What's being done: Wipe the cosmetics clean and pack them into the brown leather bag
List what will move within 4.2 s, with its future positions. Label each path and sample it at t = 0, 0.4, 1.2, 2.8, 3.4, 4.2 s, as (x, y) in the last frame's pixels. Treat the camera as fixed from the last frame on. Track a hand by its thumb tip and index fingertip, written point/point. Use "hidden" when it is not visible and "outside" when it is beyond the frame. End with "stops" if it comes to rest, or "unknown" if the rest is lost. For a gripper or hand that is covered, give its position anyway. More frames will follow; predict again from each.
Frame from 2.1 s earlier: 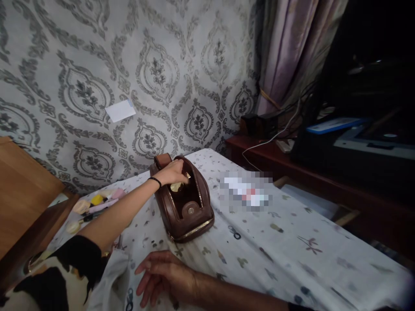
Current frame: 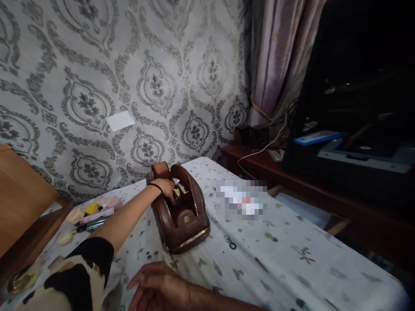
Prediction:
left hand: (174, 209)/(173, 194) (175, 207)/(173, 193) (176, 200)/(170, 192) (175, 187)/(170, 186) (176, 188)/(174, 184) (178, 181)/(176, 178)

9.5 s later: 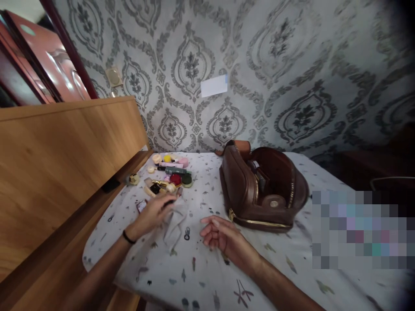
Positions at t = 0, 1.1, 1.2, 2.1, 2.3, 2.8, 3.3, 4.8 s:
frosted jar with gold lid: (133, 180) (130, 175) (131, 172) (204, 215) (204, 215) (204, 216) (213, 212) (209, 217)
white wipe: (174, 225) (174, 225) (174, 225) (176, 216) (194, 212) (197, 214) (200, 213) (193, 217)
left hand: (173, 204)/(179, 201) (136, 177)/(132, 173) (138, 174)/(135, 171) (175, 217)/(175, 220) (193, 214)/(196, 206) (200, 196)/(198, 209) (205, 213)/(203, 200) (200, 209)/(201, 214)
right hand: (211, 219)/(202, 222) (200, 215)/(191, 218) (201, 214)/(191, 216) (215, 206)/(199, 213) (211, 207)/(196, 212) (209, 209)/(205, 210) (221, 203)/(203, 203) (218, 205)/(194, 212)

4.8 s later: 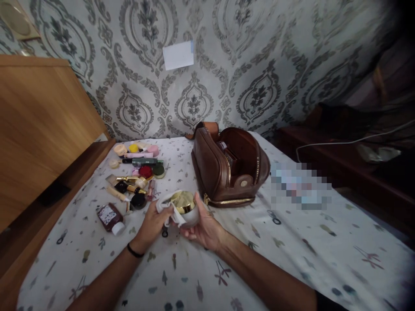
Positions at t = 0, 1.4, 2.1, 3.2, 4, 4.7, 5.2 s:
frosted jar with gold lid: (185, 207) (176, 202) (182, 203) (186, 209) (188, 213) (184, 211) (186, 207)
white wipe: (169, 210) (171, 207) (171, 207) (176, 217) (172, 220) (165, 213) (175, 213)
left hand: (175, 204)/(176, 207) (174, 202)/(172, 192) (177, 203)/(177, 192) (188, 225)/(186, 202) (180, 219)/(175, 209) (166, 208)/(164, 204) (184, 214)/(178, 200)
right hand: (193, 193)/(169, 207) (183, 204)/(182, 201) (190, 191)/(178, 196) (193, 197)/(179, 200) (194, 203)/(180, 201) (192, 196)/(179, 206) (191, 194)/(177, 202)

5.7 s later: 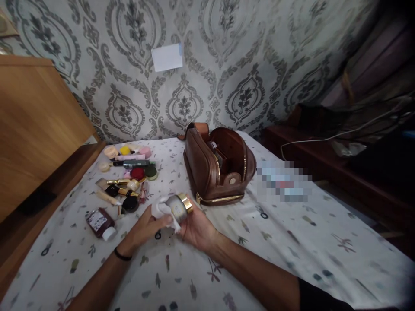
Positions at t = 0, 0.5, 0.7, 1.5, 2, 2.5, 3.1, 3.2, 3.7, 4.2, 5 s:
frosted jar with gold lid: (180, 206) (175, 205) (173, 213) (174, 200) (176, 214) (176, 204) (169, 198) (172, 191) (240, 143) hidden hidden
white wipe: (164, 213) (161, 211) (154, 209) (159, 208) (168, 220) (152, 220) (167, 215) stops
left hand: (173, 212)/(173, 204) (172, 213)/(170, 203) (163, 204)/(165, 211) (168, 208)/(165, 193) (174, 222)/(174, 196) (151, 200)/(152, 179) (164, 204)/(174, 183) (173, 196)/(179, 177) (248, 152)/(245, 133) (225, 169)/(229, 153) (224, 164)/(227, 160)
right hand: (182, 191)/(169, 203) (183, 192)/(166, 206) (177, 195)/(170, 209) (175, 203)/(176, 192) (174, 202)/(172, 209) (178, 203)/(177, 200) (191, 195)/(178, 193) (196, 186)/(177, 195) (184, 193)/(172, 205) stops

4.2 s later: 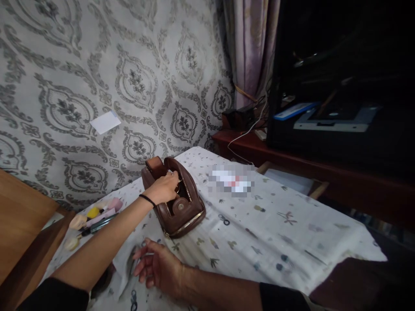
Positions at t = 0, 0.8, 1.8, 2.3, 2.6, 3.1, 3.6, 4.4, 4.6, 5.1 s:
left hand: (177, 196)/(176, 180) (174, 192)/(178, 186) (173, 200)/(177, 199) (179, 199)/(177, 194) (179, 199)/(178, 193) (177, 202)/(175, 196) (178, 194)/(172, 190) (175, 202)/(168, 194) (178, 200)/(173, 191) (174, 187)/(170, 198)

